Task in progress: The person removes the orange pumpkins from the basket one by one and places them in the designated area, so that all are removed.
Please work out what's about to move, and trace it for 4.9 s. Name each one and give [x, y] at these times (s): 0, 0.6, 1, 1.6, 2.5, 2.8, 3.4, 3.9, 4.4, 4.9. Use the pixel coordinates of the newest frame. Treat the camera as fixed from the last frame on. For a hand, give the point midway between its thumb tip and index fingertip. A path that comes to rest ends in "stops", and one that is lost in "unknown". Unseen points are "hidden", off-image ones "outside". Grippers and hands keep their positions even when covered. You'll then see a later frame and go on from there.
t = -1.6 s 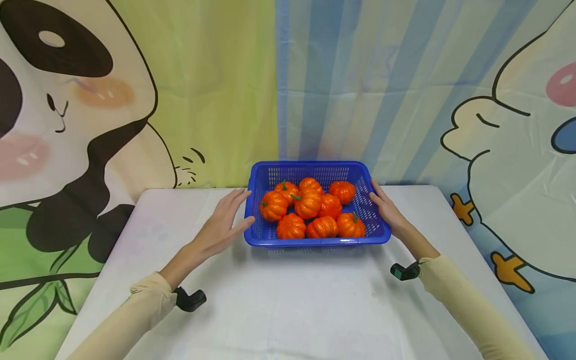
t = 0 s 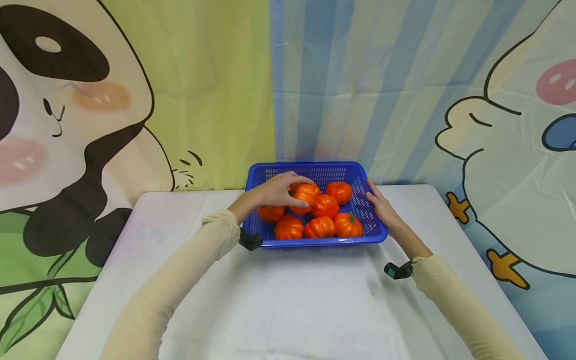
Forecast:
small orange pumpkin: [304, 198] [232, 183] [195, 195] [165, 202] [159, 202] [164, 210] stops
left hand: [309, 196] [236, 178] [195, 186] [160, 193] [149, 197] [159, 205] [153, 210] [162, 199] [215, 233] [260, 230]

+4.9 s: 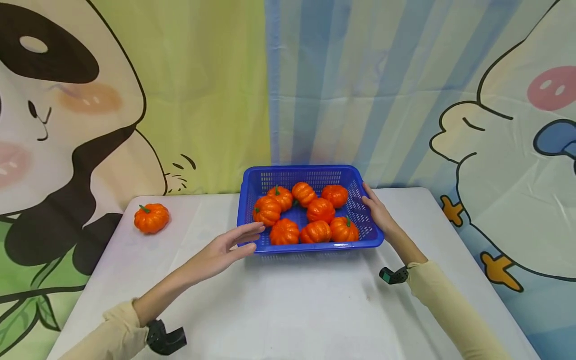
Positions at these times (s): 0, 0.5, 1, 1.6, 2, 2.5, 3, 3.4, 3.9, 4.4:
small orange pumpkin: [335, 196] [335, 196] [335, 196] [337, 196] [336, 195] [335, 179] [244, 175] [183, 203] [179, 206] [185, 204]
left hand: [257, 236] [322, 203] [342, 182] [339, 191] [340, 194] [339, 179] [248, 176] [185, 201] [181, 201] [187, 199]

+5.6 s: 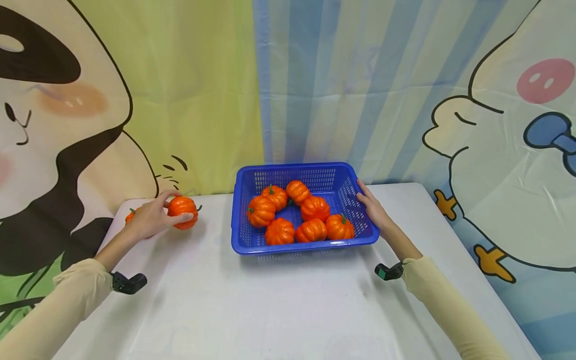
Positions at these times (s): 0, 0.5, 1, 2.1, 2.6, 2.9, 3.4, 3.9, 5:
small orange pumpkin: [183, 212] [183, 215] [185, 214] [192, 219] stops
left hand: [182, 206] [182, 208] [180, 211] [190, 213] [210, 252] [214, 256] [222, 266] [230, 280] [266, 279]

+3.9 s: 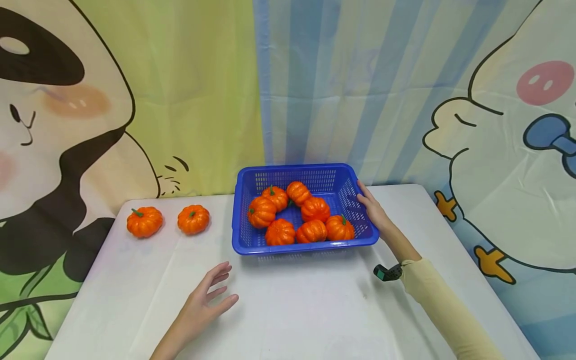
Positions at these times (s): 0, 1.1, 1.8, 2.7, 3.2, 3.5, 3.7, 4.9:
small orange pumpkin: [315, 210] [315, 210] [315, 210] [316, 210] [315, 200] [258, 179] [227, 181] [197, 191]
left hand: [231, 280] [266, 279] [319, 205] [324, 206] [316, 192] [253, 171] [220, 174] [191, 190]

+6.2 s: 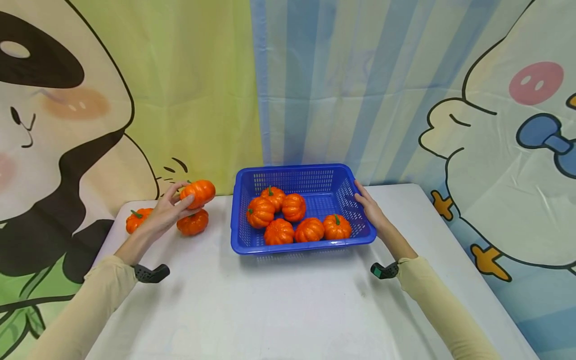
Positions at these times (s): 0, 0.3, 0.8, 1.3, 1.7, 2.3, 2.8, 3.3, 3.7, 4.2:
small orange pumpkin: [197, 194] [207, 201] [224, 209] [223, 213] stops
left hand: [190, 192] [199, 196] [220, 209] [218, 213] [213, 206] [221, 219] [251, 218] [265, 209] [271, 208] [273, 205]

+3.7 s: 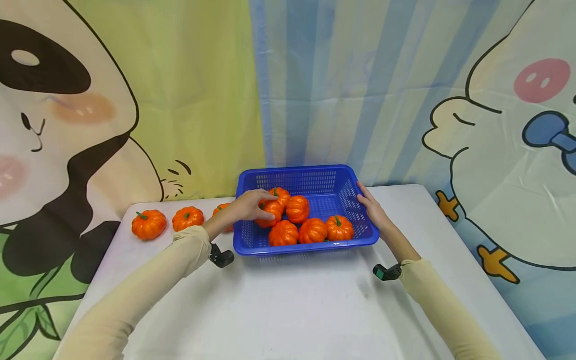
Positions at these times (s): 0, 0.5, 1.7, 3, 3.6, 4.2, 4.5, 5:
small orange pumpkin: [269, 212] [271, 210] [144, 243] [136, 263] stops
left hand: [273, 209] [275, 206] [134, 235] [126, 259] [132, 254] [188, 263] [208, 267] [255, 268]

